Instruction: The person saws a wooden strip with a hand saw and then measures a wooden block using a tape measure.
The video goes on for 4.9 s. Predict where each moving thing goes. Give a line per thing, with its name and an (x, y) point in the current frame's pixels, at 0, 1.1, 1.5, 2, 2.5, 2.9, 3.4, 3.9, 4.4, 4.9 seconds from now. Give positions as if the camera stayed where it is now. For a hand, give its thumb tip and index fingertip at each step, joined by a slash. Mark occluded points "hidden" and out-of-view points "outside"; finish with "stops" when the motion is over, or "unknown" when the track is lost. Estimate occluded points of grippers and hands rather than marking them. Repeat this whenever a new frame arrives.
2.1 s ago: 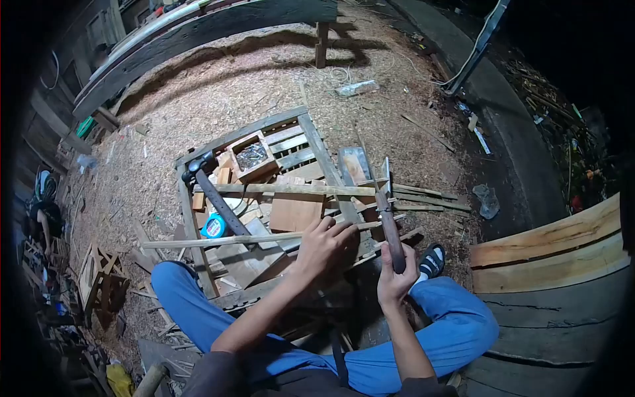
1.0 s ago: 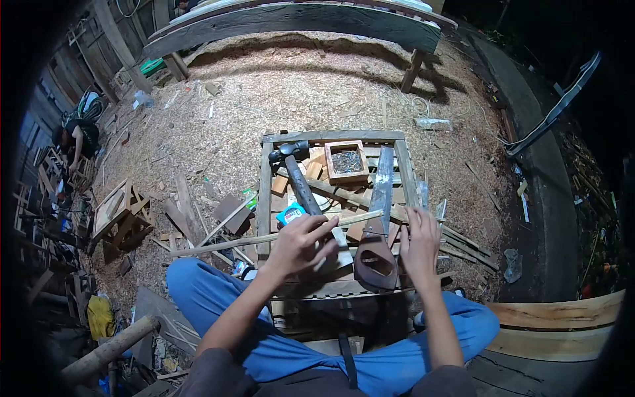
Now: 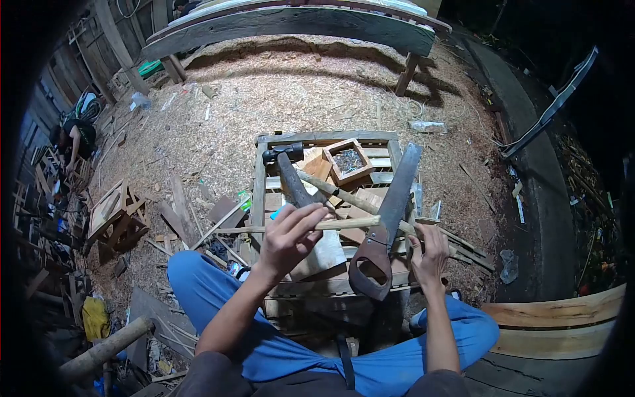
hand saw: (388, 220) (388, 220) (388, 220) (435, 234) (405, 228) (378, 211) (374, 200) stops
long thin wooden strip: (298, 226) (333, 241) (342, 237) (321, 238) (281, 244) (285, 245) (214, 230) (210, 232) (207, 229) (240, 230)
flat wooden slat: (359, 202) (425, 212) (446, 199) (420, 205) stops
hammer: (292, 181) (292, 181) (292, 181) (292, 181) (292, 181) (292, 181) (298, 192) (299, 187) (295, 171) (296, 181)
left hand: (317, 229)/(325, 209) (381, 259)/(394, 235) (385, 259)/(401, 242) (349, 261)/(370, 232) (339, 256)/(334, 225) (341, 258)/(338, 223) (271, 230)/(275, 211) (263, 225)/(266, 209) (260, 219)/(262, 202) (285, 234)/(297, 213)
right hand: (413, 236)/(418, 226) (442, 247)/(446, 233) (440, 258)/(444, 242) (385, 268)/(401, 251) (366, 277)/(379, 262) (374, 273)/(385, 251) (317, 235)/(333, 219) (311, 226)/(328, 216) (301, 210)/(314, 196) (360, 241)/(374, 220)

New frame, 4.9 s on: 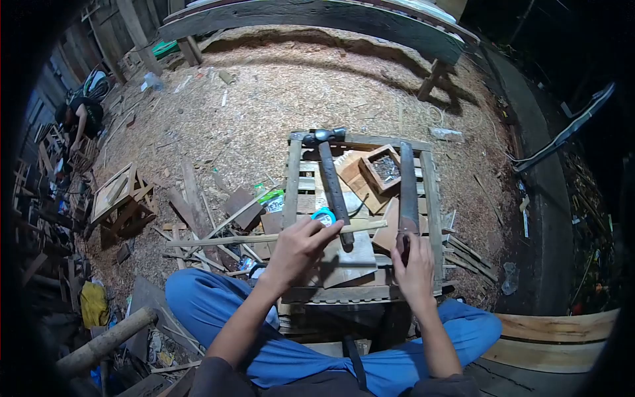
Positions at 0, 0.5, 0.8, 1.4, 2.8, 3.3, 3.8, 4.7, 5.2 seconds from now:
hand saw: (409, 208) (434, 214) (456, 239) (458, 269) (454, 279) (452, 278) (452, 288) (456, 280) (454, 291)
long thin wooden strip: (278, 236) (329, 255) (353, 252) (384, 256) stops
left hand: (326, 242)/(342, 222) (368, 265)/(390, 250) (391, 272)/(412, 257) (435, 273)/(450, 261) (424, 273)/(448, 263) stops
right hand: (394, 251)/(409, 231) (443, 255)/(453, 237) (462, 277)/(470, 260) (453, 311)/(462, 300) (453, 317)/(463, 304) (449, 316)/(458, 305) (450, 321)/(457, 312) (454, 314)/(462, 304) (451, 324)/(460, 313)

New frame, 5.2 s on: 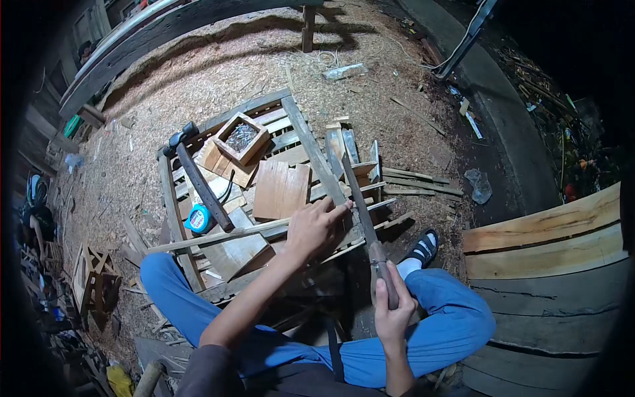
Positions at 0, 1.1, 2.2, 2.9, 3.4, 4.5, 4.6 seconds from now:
hand saw: (370, 234) (373, 241) (373, 241) (363, 215) (370, 234) (368, 224) (375, 244)
right hand: (378, 278)/(387, 260) (384, 285)/(388, 269) (382, 284)/(389, 264) (375, 260)/(379, 240) (379, 279)/(386, 259) (379, 270)/(386, 249) (387, 292)/(393, 270)

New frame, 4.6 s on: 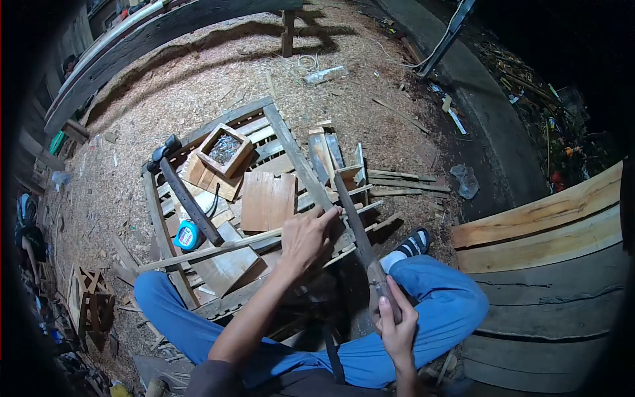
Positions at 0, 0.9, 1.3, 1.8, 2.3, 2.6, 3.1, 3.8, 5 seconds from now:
hand saw: (366, 250) (355, 220) (353, 219) (361, 241) (359, 229) (365, 242) (360, 229) (356, 224) (369, 247)
left hand: (326, 226)/(337, 209) (324, 227)/(335, 211) (332, 220)/(333, 213) (328, 221)/(333, 208) (329, 218)/(332, 202) (329, 219)/(330, 204) (330, 218)/(330, 197) stops
right hand: (381, 297)/(386, 275) (371, 262)/(375, 242) (364, 260)/(372, 236) (375, 284)/(381, 262) (373, 269)/(378, 249) (384, 289)/(386, 269) (382, 268)/(381, 250) (375, 261)/(375, 244) (389, 294)/(389, 277)

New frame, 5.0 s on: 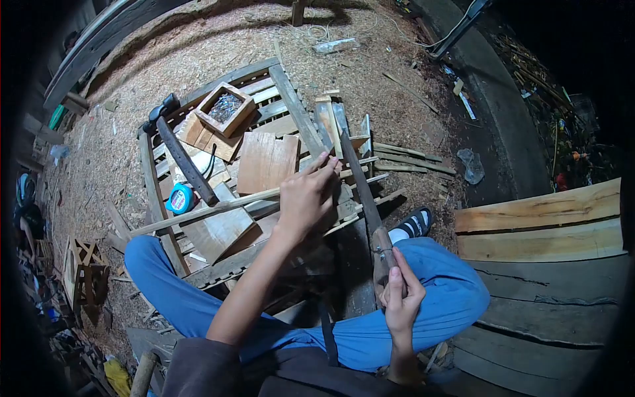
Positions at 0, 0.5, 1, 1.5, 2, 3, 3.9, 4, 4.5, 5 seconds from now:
hand saw: (373, 218) (370, 214) (370, 220) (359, 177) (361, 180) (360, 183) (357, 176) (357, 176) (359, 174) (366, 187)
left hand: (335, 183)/(339, 161) (333, 183)/(338, 160) (330, 186)/(337, 161) (329, 195)/(336, 159) (330, 192)/(337, 162) (336, 189)/(339, 164) stops
right hand: (392, 271)/(392, 253) (388, 270)/(389, 251) (389, 273)/(389, 255) (377, 216)/(375, 201) (373, 229)/(376, 211) (378, 215)/(377, 202) (370, 223)/(374, 205) (372, 221)/(372, 209) (377, 209)/(376, 199) (377, 240)/(386, 219)

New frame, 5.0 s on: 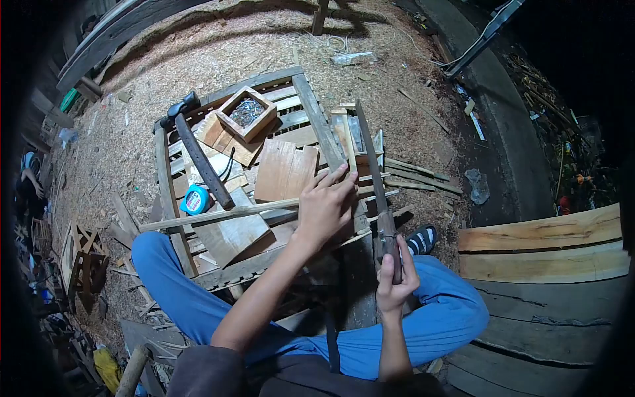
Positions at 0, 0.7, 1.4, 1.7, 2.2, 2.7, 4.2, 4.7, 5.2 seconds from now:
hand saw: (382, 203) (382, 223) (374, 192) (373, 193) (380, 223) (381, 229) (375, 188) (380, 215) (383, 224)
left hand: (353, 198)/(358, 173) (355, 197)/(358, 176) (353, 195)/(356, 174) (351, 203)/(358, 173) (357, 194)/(358, 174) (356, 191)/(358, 174) (354, 194)/(350, 185) stops
right hand: (389, 255)/(399, 235) (394, 276)/(398, 260) (384, 236)/(383, 223) (378, 245)/(384, 227) (390, 275)/(393, 259) (393, 277)/(395, 263) (389, 228)/(389, 212) (390, 267)/(396, 250) (395, 273)/(400, 256)

